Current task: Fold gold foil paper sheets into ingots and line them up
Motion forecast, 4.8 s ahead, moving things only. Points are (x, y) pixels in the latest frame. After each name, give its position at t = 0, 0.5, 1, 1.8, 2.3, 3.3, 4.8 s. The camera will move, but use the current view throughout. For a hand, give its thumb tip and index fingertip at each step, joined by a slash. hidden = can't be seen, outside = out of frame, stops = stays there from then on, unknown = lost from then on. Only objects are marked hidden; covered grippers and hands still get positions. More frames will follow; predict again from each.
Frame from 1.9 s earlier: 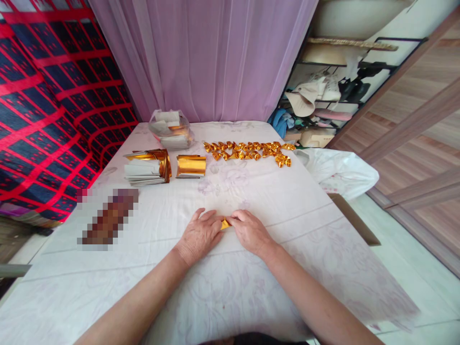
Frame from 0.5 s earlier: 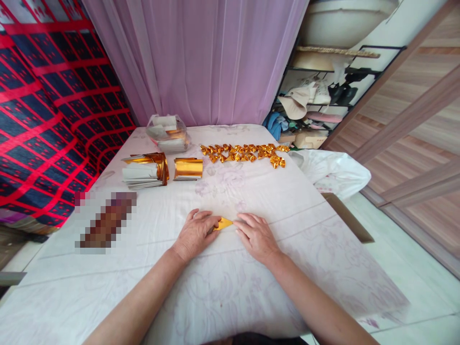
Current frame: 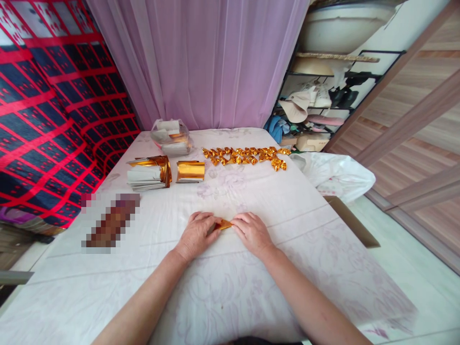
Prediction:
gold foil paper ingot: (225, 225) (222, 217) (219, 201) (216, 204) stops
left hand: (218, 230)/(223, 223) (211, 220)/(214, 217) (210, 205)/(211, 206) (208, 206)/(208, 208) stops
right hand: (233, 225)/(229, 224) (233, 218)/(231, 221) (228, 199)/(223, 200) (225, 203)/(220, 203) (226, 204)/(223, 205) (226, 204)/(224, 209) (224, 206)/(222, 211)

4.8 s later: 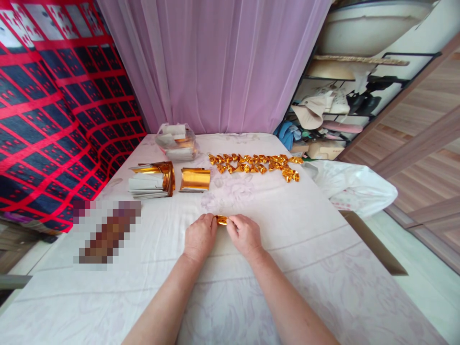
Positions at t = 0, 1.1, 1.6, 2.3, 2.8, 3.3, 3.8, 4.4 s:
gold foil paper ingot: (222, 220) (224, 220) (224, 221) (224, 222) (224, 222) (225, 221) (228, 219) (239, 203)
left hand: (214, 219)/(213, 224) (216, 222)/(216, 227) (216, 222)/(216, 227) (217, 222)/(216, 229) (217, 222)/(216, 227) (216, 221)/(214, 225) (206, 214)/(206, 225) (201, 209)/(203, 219)
right hand: (231, 220)/(227, 225) (232, 219)/(229, 226) (231, 219)/(230, 227) (232, 220)/(230, 225) (231, 219)/(228, 226) (234, 219)/(232, 226) (239, 217)/(238, 221) (250, 207)/(249, 213)

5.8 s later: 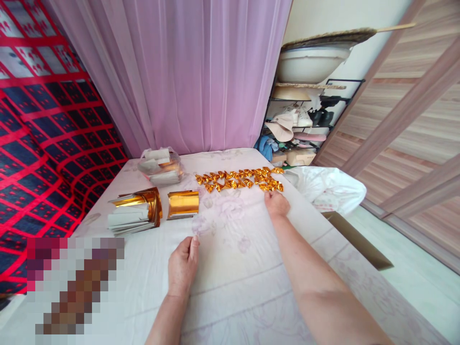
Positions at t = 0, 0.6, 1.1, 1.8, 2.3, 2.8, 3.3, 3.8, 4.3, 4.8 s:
gold foil sheet with white back: (183, 203) (183, 203) (183, 203) (188, 206) (213, 220) (223, 236) (224, 232) (225, 244) (225, 245) (226, 240)
left hand: (196, 238)/(197, 249) (192, 237)/(196, 248) (186, 235)/(192, 244) (186, 235)/(193, 244) (186, 235)/(193, 243) (186, 235)/(193, 244) (210, 250)/(215, 239) (216, 259)/(220, 246) (219, 259)/(221, 249) (222, 260)/(219, 246)
right hand: (267, 192)/(268, 195) (261, 200)/(261, 204) (212, 217)/(208, 208) (204, 219)/(201, 222) (227, 226)/(223, 225) (235, 220)/(232, 210) (237, 219)/(236, 208) (242, 248)/(226, 239) (231, 266)/(225, 244) (237, 249)/(232, 249)

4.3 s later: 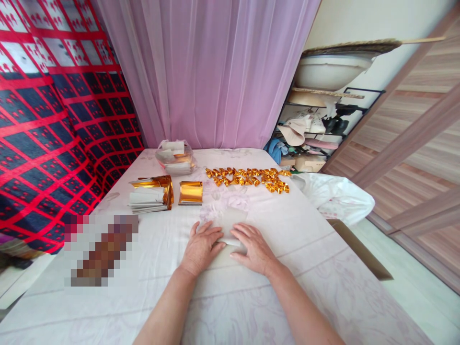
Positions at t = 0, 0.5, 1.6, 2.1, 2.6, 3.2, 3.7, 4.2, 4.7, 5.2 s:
gold foil sheet with white back: (230, 232) (232, 227) (235, 245) (234, 243) stops
left hand: (223, 244)/(225, 236) (226, 244)/(224, 232) (229, 262)/(231, 250) (246, 277)/(243, 251) (244, 277)/(241, 250) (242, 277)/(239, 249) unknown
right hand: (233, 252)/(229, 232) (240, 237)/(235, 237) (246, 243)/(242, 237) (246, 242)/(240, 232) (244, 239)/(241, 229) (244, 238)/(242, 228) (243, 238)/(241, 229) (244, 237)/(243, 228) (244, 238)/(239, 232) (243, 240)/(239, 234)

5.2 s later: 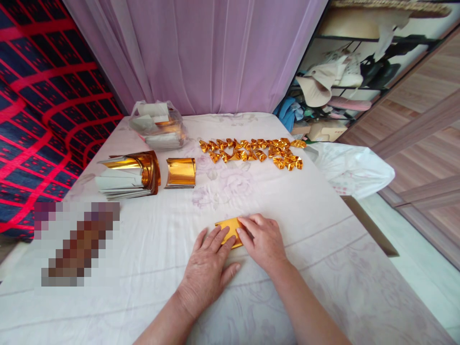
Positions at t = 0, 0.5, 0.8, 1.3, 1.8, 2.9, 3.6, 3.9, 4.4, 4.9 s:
left hand: (236, 265)/(236, 239) (235, 261)/(234, 238) (234, 261)/(234, 237) (234, 259)/(234, 237) (233, 260)/(234, 238) (231, 265)/(231, 245) (225, 263)/(233, 249) (217, 260)/(226, 250) (217, 266)/(222, 254) (218, 265)/(225, 255)
right hand: (241, 227)/(237, 219) (239, 238)/(237, 220) (243, 239)/(238, 222) (260, 231)/(247, 225) (246, 238)/(240, 240) (248, 241)/(239, 238) (250, 241)/(239, 239) (250, 241)/(240, 240) (239, 243)/(239, 245) (241, 242)/(239, 242)

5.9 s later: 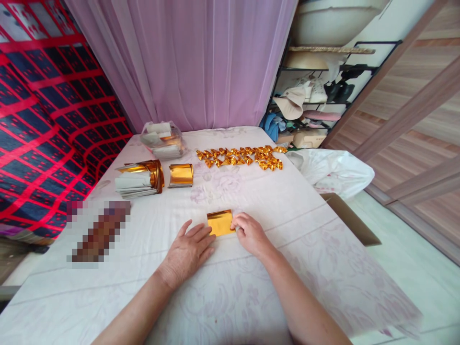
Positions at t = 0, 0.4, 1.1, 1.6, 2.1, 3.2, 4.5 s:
left hand: (212, 247)/(216, 238) (211, 247)/(216, 239) (212, 237)/(212, 234) (216, 236)/(218, 230) (216, 234)/(218, 231) (210, 225)/(210, 229) (211, 227)/(215, 223)
right hand: (242, 230)/(232, 230) (233, 230)/(230, 231) (237, 231)/(229, 229) (232, 235)/(224, 231) (230, 234)/(223, 229) (233, 222)/(234, 227) (232, 220)/(234, 225)

